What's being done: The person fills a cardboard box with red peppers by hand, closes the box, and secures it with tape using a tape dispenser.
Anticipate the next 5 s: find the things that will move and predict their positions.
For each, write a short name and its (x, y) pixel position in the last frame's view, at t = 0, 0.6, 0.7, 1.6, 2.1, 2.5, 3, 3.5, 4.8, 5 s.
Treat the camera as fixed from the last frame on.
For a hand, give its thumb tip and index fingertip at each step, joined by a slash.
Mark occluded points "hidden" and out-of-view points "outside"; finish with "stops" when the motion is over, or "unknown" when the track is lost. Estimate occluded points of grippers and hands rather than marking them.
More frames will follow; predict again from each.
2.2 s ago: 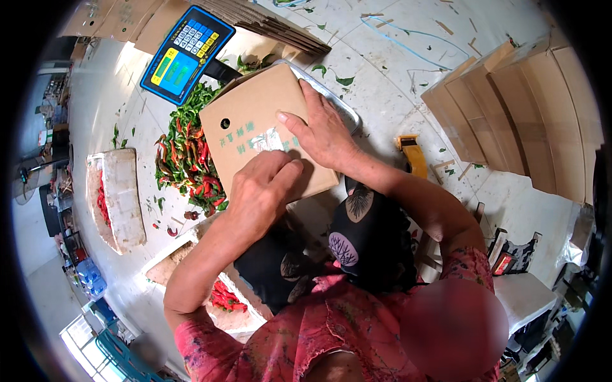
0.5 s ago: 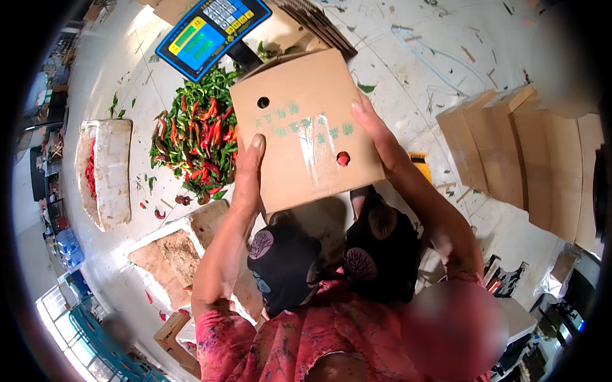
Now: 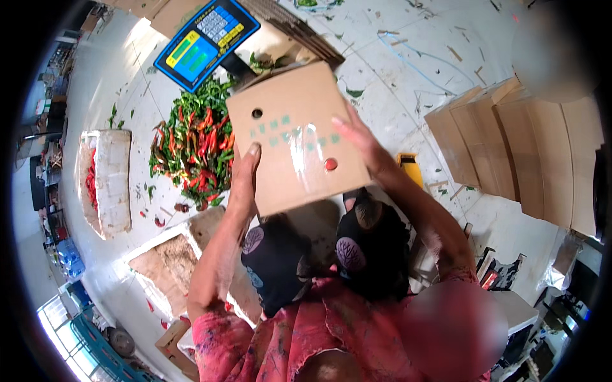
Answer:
cardboard box with green print: (296, 138) (300, 139) (300, 142) (313, 167) (280, 141) (338, 158) stops
yellow tape dispenser: (410, 168) (410, 168) (410, 168) (410, 168) (410, 168) (410, 168) (410, 168) (410, 168) (349, 112) (322, 121)
left hand: (254, 149)/(251, 136) (218, 139)/(236, 130) (226, 136)/(240, 132) (244, 148)/(261, 142) (195, 149)/(205, 140) (242, 200)/(246, 199) (277, 239)/(273, 235) (275, 240)/(272, 237) (243, 118)/(268, 114) (246, 127)/(267, 135)
right hand: (334, 117)/(328, 94) (326, 117)/(320, 99) (324, 111)/(318, 98) (336, 124)/(326, 117) (333, 86)/(320, 95) (392, 108)/(388, 106) (371, 226)/(367, 218) (373, 220)/(371, 209) (332, 155)/(343, 102) (329, 160)/(335, 107)

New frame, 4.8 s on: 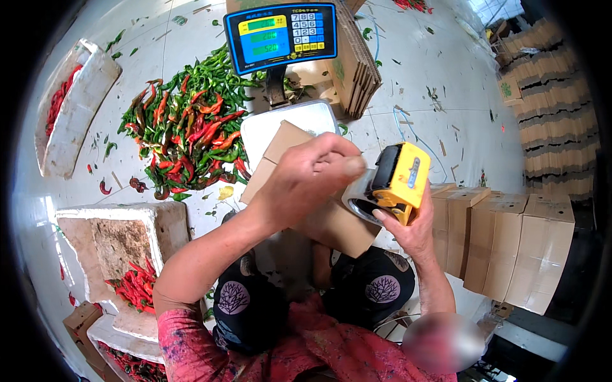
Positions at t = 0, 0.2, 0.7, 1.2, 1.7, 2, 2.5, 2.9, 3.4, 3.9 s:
cardboard box with green print: (320, 205) (320, 205) (320, 205) (320, 205) (320, 205) (320, 205) (326, 198) (320, 201) (301, 201) (315, 194)
yellow tape dispenser: (394, 183) (377, 184) (347, 193) (325, 179) (302, 172) (300, 172) (304, 174) (308, 177) (303, 173) (397, 237)
left hand: (355, 160)/(355, 161) (350, 168)/(351, 181) (321, 177)/(315, 182) (212, 132)/(209, 141) (224, 130)/(218, 141) (253, 151)/(249, 157) (270, 160)/(264, 160) (277, 148)/(278, 140) (301, 121)/(292, 109) (294, 120)/(287, 109)
right hand: (375, 215)/(399, 176) (367, 217)/(391, 177) (360, 219)/(371, 182) (344, 209)/(357, 172) (328, 199)/(338, 162) (328, 198)/(331, 162) (329, 199)/(331, 162) (328, 202)/(331, 163) (327, 195)/(330, 165) (410, 257)/(417, 232)

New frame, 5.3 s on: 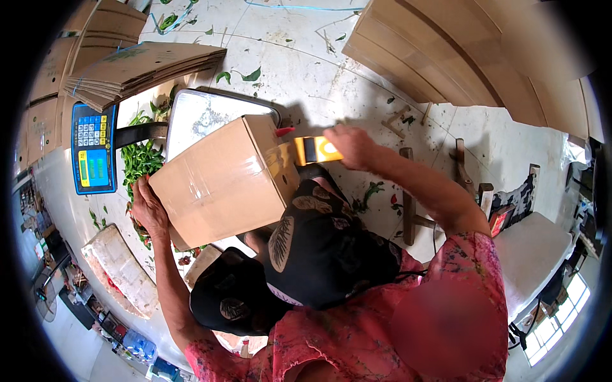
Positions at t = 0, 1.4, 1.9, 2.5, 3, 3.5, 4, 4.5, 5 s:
cardboard box with green print: (222, 180) (220, 183) (216, 187) (192, 204) (169, 229) (191, 203) (190, 217) (220, 184) (206, 165)
yellow tape dispenser: (318, 150) (355, 145) stops
left hand: (141, 181)/(145, 178) (149, 202)/(156, 195) (145, 206)/(160, 198) (153, 204)/(171, 187) (145, 273)/(140, 243) (138, 229)/(140, 212) (133, 241)/(144, 237) (176, 207)/(184, 190) (160, 196)/(174, 175)
right hand: (335, 149)/(332, 138) (282, 139)/(279, 147) (280, 131)/(266, 142) (212, 163)/(214, 131) (155, 132)/(151, 166) (226, 125)/(223, 117) (182, 186)/(176, 150) (226, 138)/(220, 133) (192, 116)/(189, 120)

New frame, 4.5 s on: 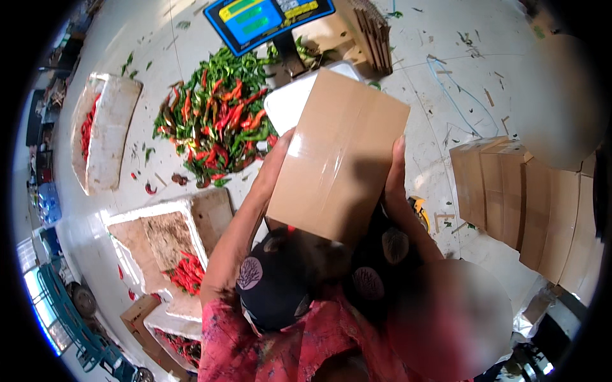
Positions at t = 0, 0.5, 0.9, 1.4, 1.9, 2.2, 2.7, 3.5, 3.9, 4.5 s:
cardboard box with green print: (337, 158) (346, 135) (349, 136) (346, 134) (345, 171) (341, 137) (341, 162) (344, 171) (347, 164) (349, 163)
left hand: (292, 136)/(297, 129) (292, 112)/(307, 112) (310, 109)/(315, 99) (289, 117)/(304, 104) (260, 71)/(296, 76) (269, 85)/(297, 86) (277, 110)/(310, 113) (287, 106)/(315, 114) (293, 97)/(307, 100) (326, 118)/(333, 105)
right hand: (397, 140)/(382, 129) (395, 102)/(374, 96) (412, 128)/(382, 118) (406, 135)/(376, 122) (429, 84)/(387, 86) (411, 112)/(380, 90) (395, 134)/(371, 129) (401, 130)/(377, 124) (400, 126)/(379, 121) (378, 117)/(391, 91)

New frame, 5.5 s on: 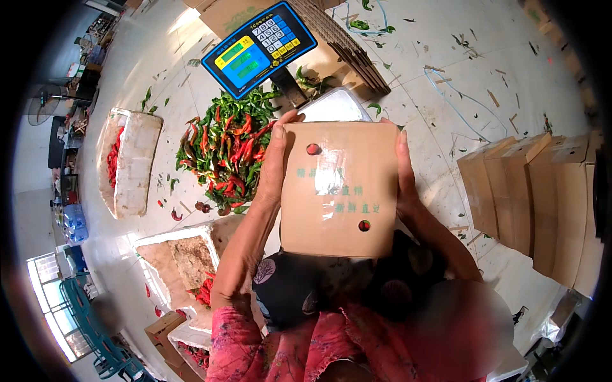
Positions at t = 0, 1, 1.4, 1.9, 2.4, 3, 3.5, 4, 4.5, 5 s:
cardboard box with green print: (339, 188) (341, 198) (341, 199) (341, 202) (337, 203) (338, 198) stops
left hand: (281, 123)/(296, 113) (292, 128)/(307, 139) (287, 126)/(306, 138) (288, 129)/(305, 140) (289, 135)/(296, 147) (296, 136)/(294, 131) (308, 168)/(309, 155) (305, 162)/(310, 151) (305, 164)/(307, 153) (267, 143)/(278, 128)
right hand: (404, 136)/(378, 123) (405, 139)/(372, 137) (406, 134)/(365, 144) (403, 139)/(366, 144) (394, 142)/(358, 149) (392, 134)/(362, 143) (387, 137)/(378, 137) (381, 146)/(379, 133) (352, 146)/(352, 128) (394, 136)/(368, 135)

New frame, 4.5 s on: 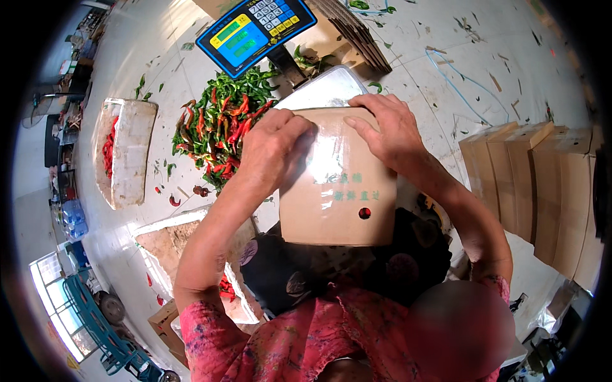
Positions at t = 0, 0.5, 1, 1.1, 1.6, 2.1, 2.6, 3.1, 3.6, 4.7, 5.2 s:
cardboard box with green print: (338, 178) (341, 175) (333, 178) (336, 174) (351, 170) (343, 172) (324, 177) stops
left hand: (305, 140)/(308, 129) (265, 120)/(276, 105) (273, 116)/(298, 113) (271, 112)/(299, 110) (284, 103)/(321, 112) (275, 115)/(284, 110) (305, 146)/(301, 133) (301, 140)/(300, 130) (306, 141)/(301, 133) (302, 142)/(302, 134) (299, 144)/(304, 134)
right hand: (354, 122)/(354, 104) (397, 112)/(370, 112) (386, 116)/(354, 126) (388, 115)/(357, 122) (365, 137)/(363, 128) (390, 109)/(391, 102) (311, 137)/(313, 129) (312, 132)/(315, 128) (316, 133)/(318, 130) (317, 136)/(314, 131) (318, 137)/(319, 133)

